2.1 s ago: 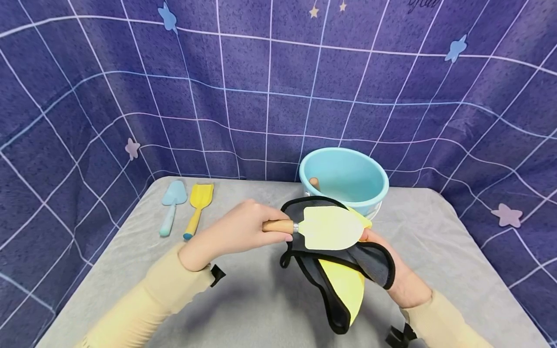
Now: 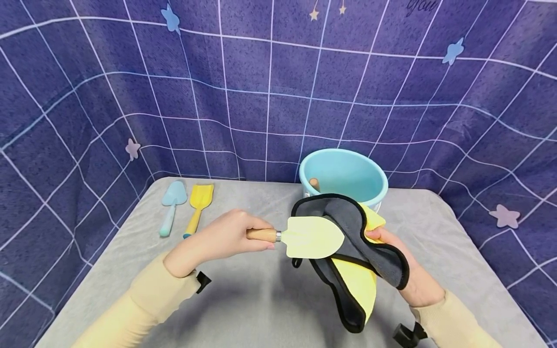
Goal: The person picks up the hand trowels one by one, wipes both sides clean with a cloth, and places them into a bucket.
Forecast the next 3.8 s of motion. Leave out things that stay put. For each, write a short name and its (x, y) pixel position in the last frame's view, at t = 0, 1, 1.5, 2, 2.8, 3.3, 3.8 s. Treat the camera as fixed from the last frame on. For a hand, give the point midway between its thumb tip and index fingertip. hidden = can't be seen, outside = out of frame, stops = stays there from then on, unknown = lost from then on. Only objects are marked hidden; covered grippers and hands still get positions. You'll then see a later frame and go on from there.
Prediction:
pale green trowel with wooden handle: (293, 237) (277, 237) (273, 234) (275, 224) (297, 219) (309, 226) (313, 229)
yellow and gray cloth: (351, 256) (360, 244) (365, 239) (361, 243) (344, 254) (334, 261) (337, 263)
left hand: (259, 246) (249, 246) (246, 244) (249, 234) (264, 230) (282, 233) (286, 239)

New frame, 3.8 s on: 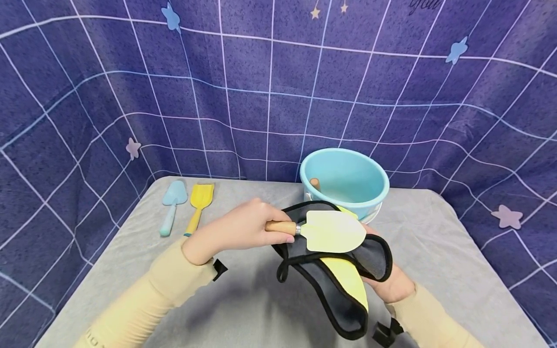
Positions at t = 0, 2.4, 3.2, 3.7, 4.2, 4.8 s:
pale green trowel with wooden handle: (313, 230) (296, 239) (280, 242) (268, 236) (266, 215) (279, 186)
yellow and gray cloth: (338, 264) (367, 265) (373, 259) (374, 250) (375, 242) (369, 231)
left hand: (285, 240) (267, 248) (254, 250) (245, 245) (240, 223) (254, 196)
right hand: (357, 252) (361, 238) (371, 236) unknown

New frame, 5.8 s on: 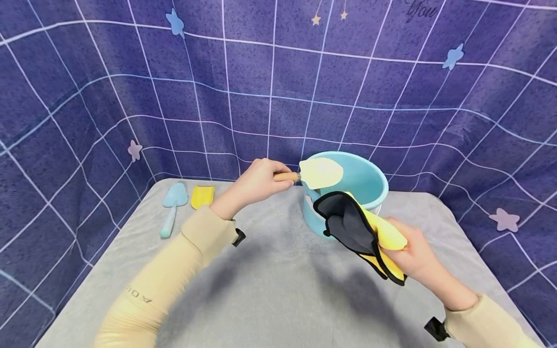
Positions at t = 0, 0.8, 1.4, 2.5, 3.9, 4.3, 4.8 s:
pale green trowel with wooden handle: (308, 175) (326, 179) (333, 186) hidden (325, 189) stops
yellow and gray cloth: (360, 231) (355, 234) (350, 237) (345, 241) (350, 239) stops
left hand: (287, 181) (308, 182) (310, 184) (320, 191) (300, 186) (272, 188) (239, 199)
right hand: (371, 237) (362, 237) (358, 241) (352, 244) (359, 241) stops

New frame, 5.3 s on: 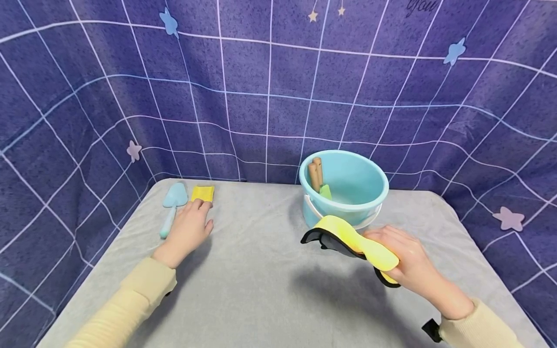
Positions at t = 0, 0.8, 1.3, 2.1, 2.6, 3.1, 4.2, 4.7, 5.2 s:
yellow and gray cloth: (352, 244) (350, 243) (349, 242) (351, 240) (354, 240) (354, 239) (359, 234) (361, 230) (359, 228)
yellow plastic shovel: (202, 199) (200, 209) (199, 209) (199, 208) (197, 209) hidden (215, 202) (226, 204) (239, 213)
left hand: (205, 213) (189, 225) (188, 222) stops
right hand: (360, 247) (359, 247) (358, 245) (360, 244) (362, 243) (363, 242) (370, 238) (371, 236) (370, 232)

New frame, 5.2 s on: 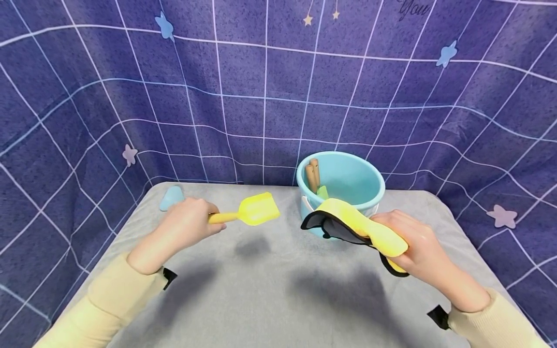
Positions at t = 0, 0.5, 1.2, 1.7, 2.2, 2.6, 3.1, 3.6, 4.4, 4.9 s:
yellow and gray cloth: (356, 228) (351, 228) (334, 236) (323, 239) (318, 239) (322, 239) (327, 241) (329, 245) (337, 246) (343, 248)
yellow plastic shovel: (238, 216) (257, 226) (275, 235) (275, 240) (277, 241) (280, 240) (281, 238) (279, 239) (283, 242) (288, 245)
left hand: (215, 225) (232, 235) (249, 244) (258, 248) (266, 249) (269, 249) (271, 248) (268, 247) (266, 249) (262, 250)
right hand: (367, 232) (363, 232) (345, 235) (332, 233) (326, 236) (324, 240) (316, 248) (317, 251) (327, 245) (332, 245)

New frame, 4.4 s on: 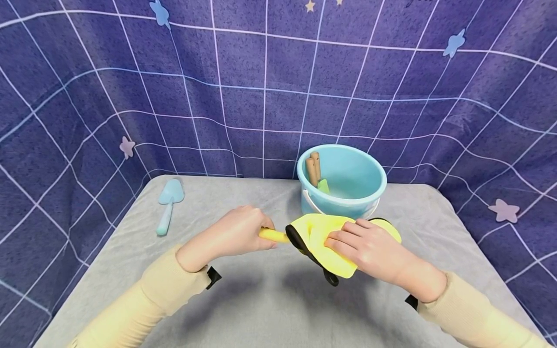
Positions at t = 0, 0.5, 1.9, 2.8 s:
yellow and gray cloth: (338, 243) (345, 245) (356, 243) (329, 246)
yellow plastic shovel: (284, 238) (288, 241) (259, 242) (274, 240)
left hand: (266, 245) (262, 246) (230, 249) (247, 246)
right hand: (328, 241) (333, 242) (352, 237) (337, 238)

